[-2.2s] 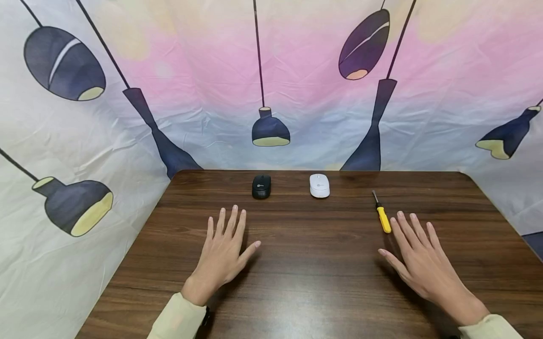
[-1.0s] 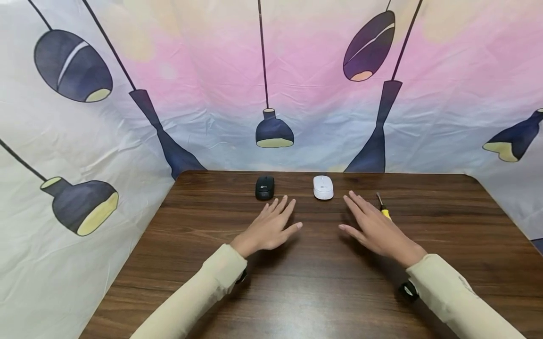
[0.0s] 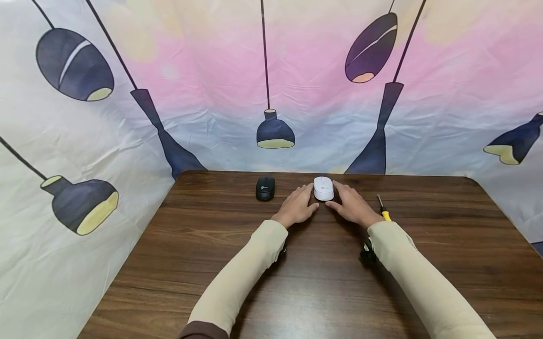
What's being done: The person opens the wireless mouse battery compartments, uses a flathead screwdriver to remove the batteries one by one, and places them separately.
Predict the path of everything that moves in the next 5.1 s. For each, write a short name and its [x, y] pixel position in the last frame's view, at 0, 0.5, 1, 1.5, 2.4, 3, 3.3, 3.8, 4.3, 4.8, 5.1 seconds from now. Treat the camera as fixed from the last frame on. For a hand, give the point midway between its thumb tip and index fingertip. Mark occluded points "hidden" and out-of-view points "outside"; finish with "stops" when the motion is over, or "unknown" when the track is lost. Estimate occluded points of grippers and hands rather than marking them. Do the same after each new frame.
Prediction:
white wireless mouse: [323, 188] [323, 189] [323, 190] [323, 193] [319, 198] [317, 201] [317, 202] [316, 202] [316, 202] [315, 210] [316, 212]
right hand: [324, 191] [321, 190] [321, 192] [320, 195] [317, 200] [314, 202] stops

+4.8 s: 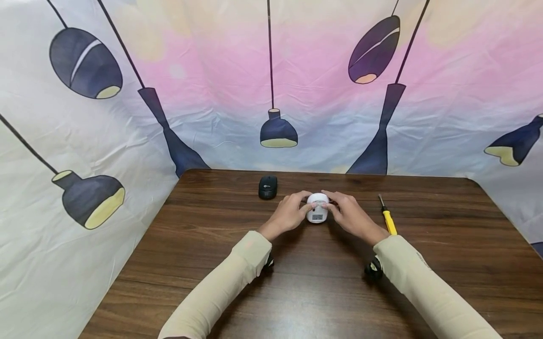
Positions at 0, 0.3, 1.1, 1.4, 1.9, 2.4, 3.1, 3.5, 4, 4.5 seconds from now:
white wireless mouse: [317, 208] [318, 210] [316, 215] stops
left hand: [309, 200] [309, 199] [308, 201] [307, 200] [309, 199] [308, 201] [309, 201] [309, 201] [308, 209] [306, 212]
right hand: [315, 198] [315, 200] [313, 203] [312, 203] [311, 205] [310, 206] [308, 209] [308, 210] [310, 208] [313, 206]

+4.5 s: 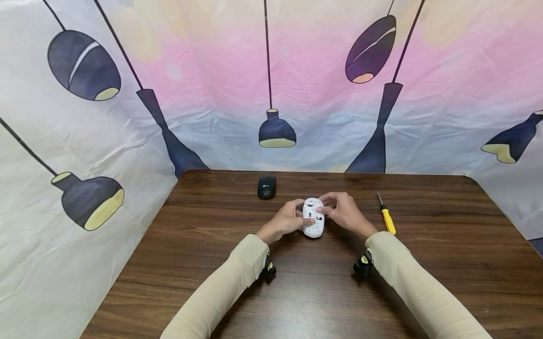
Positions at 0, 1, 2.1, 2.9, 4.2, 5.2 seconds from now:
white battery cover: [316, 202] [325, 195] stops
right hand: [312, 206] [322, 194] [325, 192] [331, 186] [374, 197] [383, 228]

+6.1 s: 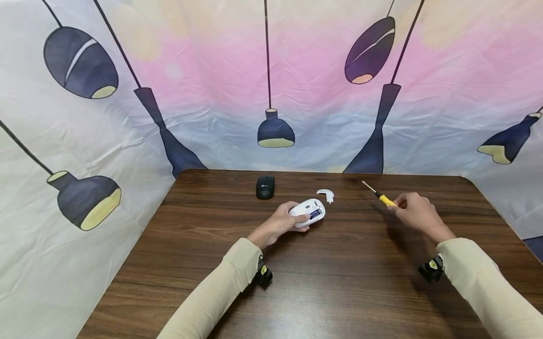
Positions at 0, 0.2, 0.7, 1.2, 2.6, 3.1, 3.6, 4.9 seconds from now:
yellow-handled screwdriver: [383, 198] [381, 194] [371, 189] [359, 188] [339, 201] [338, 201] [345, 202] [351, 211]
right hand: [385, 209] [384, 202] [375, 192] [363, 189] [338, 197] [336, 199] [345, 199] [356, 209]

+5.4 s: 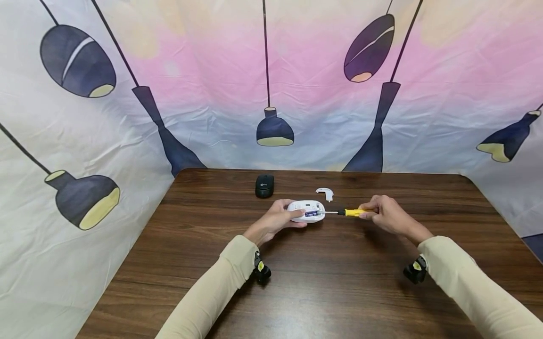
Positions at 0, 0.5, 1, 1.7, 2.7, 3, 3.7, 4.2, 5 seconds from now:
yellow-handled screwdriver: [350, 213] [350, 215] [350, 215] [350, 217] [353, 209] [360, 204] [380, 198] [386, 203] [384, 207]
right hand: [355, 213] [353, 215] [353, 215] [352, 218] [357, 212] [365, 208] [382, 209] [383, 215] [380, 221]

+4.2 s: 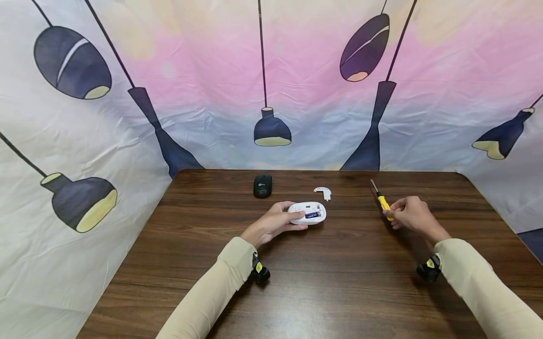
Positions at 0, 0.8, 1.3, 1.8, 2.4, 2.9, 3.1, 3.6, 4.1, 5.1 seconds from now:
right hand: [381, 213] [378, 219] [378, 220] [382, 211] [351, 206] [329, 205] [323, 208] [317, 213] [315, 216] [312, 216]

